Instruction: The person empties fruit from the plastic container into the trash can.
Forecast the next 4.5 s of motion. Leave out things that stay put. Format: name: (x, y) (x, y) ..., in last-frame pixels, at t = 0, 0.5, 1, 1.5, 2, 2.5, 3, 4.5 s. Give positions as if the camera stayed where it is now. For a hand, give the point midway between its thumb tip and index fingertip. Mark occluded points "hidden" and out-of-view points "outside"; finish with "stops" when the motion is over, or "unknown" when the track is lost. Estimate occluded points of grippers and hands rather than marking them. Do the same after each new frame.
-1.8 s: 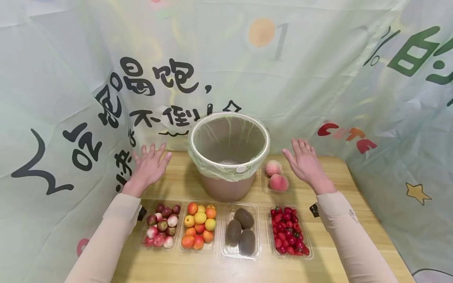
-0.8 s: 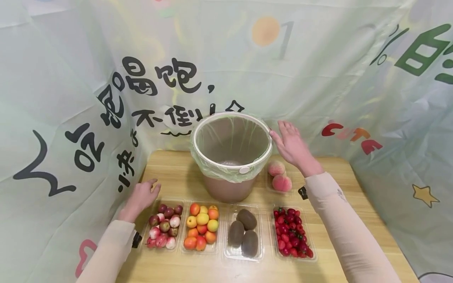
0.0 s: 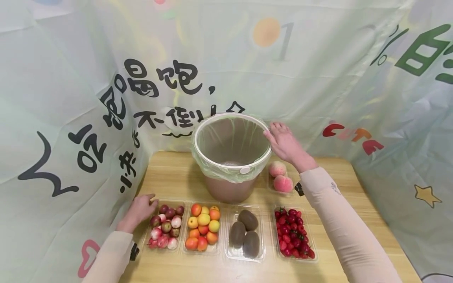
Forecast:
clear plastic fruit container: (166, 226) (166, 226) (166, 227) (166, 224) (166, 221) (166, 208) (166, 187) (170, 141)
bunch of red and white plums: (166, 227) (166, 227) (166, 227) (166, 224) (167, 222) (166, 208) (167, 187) (171, 142)
left hand: (158, 198) (160, 202) (161, 209) (158, 210) (159, 208) (157, 196) (156, 175) (158, 130)

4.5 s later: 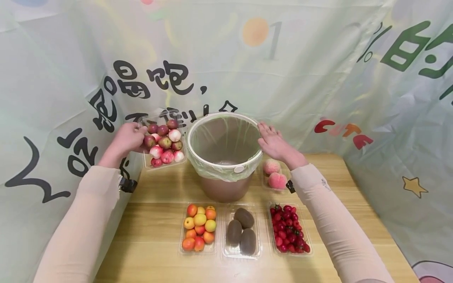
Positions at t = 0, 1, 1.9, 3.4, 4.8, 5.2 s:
clear plastic fruit container: (163, 142) (190, 126) (214, 123) (221, 130) (221, 126) (219, 123)
bunch of red and white plums: (163, 143) (190, 125) (214, 124) (221, 141) (224, 162) (224, 162)
left hand: (151, 132) (176, 115) (201, 111) (210, 108) (213, 107) (207, 102)

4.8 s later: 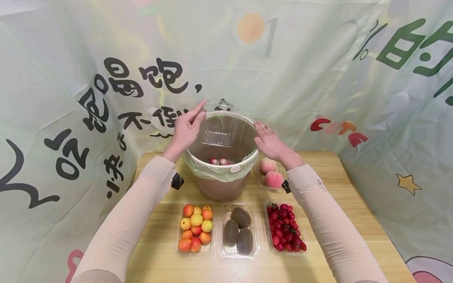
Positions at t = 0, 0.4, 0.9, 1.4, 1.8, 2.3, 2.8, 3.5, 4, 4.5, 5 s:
clear plastic fruit container: (217, 125) (215, 122) (201, 113) (186, 114) (175, 123) (158, 134) (155, 159) (153, 184) (155, 201) (156, 213) (157, 220)
left hand: (208, 105) (202, 101) (183, 95) (168, 99) (159, 108) (144, 118) (143, 142) (146, 171) (147, 188) (149, 199) (152, 205)

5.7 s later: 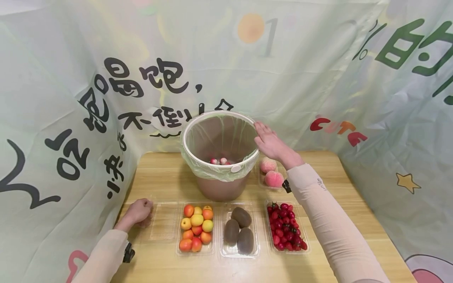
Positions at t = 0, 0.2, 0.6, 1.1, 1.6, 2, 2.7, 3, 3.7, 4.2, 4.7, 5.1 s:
clear plastic fruit container: (160, 221) (160, 222) (160, 222) (160, 222) (160, 222) (160, 222) (160, 222) (160, 222) (160, 222) (155, 220) (150, 216) (151, 216)
left hand: (153, 207) (155, 205) (153, 191) (178, 200) (184, 203) (187, 207) (187, 211) (184, 211) (182, 213) (181, 211) (179, 214) (188, 220)

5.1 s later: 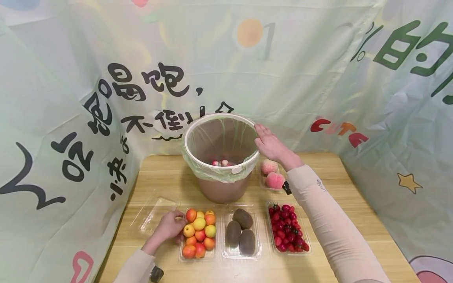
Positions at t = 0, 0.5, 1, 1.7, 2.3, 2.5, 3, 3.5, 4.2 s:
clear plastic fruit container: (198, 233) (200, 234) (198, 232) (188, 217) (176, 200) (173, 195) (164, 191) (158, 176) (180, 151)
bunch of orange and yellow apricots: (199, 233) (200, 233) (199, 232) (188, 215) (175, 197) (173, 193) (164, 189) (158, 174) (181, 150)
left hand: (190, 222) (193, 226) (190, 226) (178, 209) (165, 192) (163, 185) (154, 180) (148, 165) (171, 142)

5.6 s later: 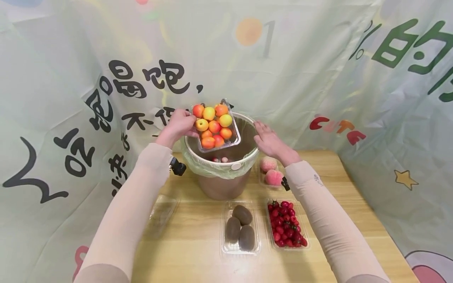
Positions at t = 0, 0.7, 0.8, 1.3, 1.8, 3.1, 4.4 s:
bunch of orange and yellow apricots: (213, 126) (215, 129) (215, 128) (213, 129) (215, 135) (215, 132) (212, 134)
left hand: (200, 120) (203, 115) (203, 115) (201, 113) (201, 112) (200, 106) (200, 103)

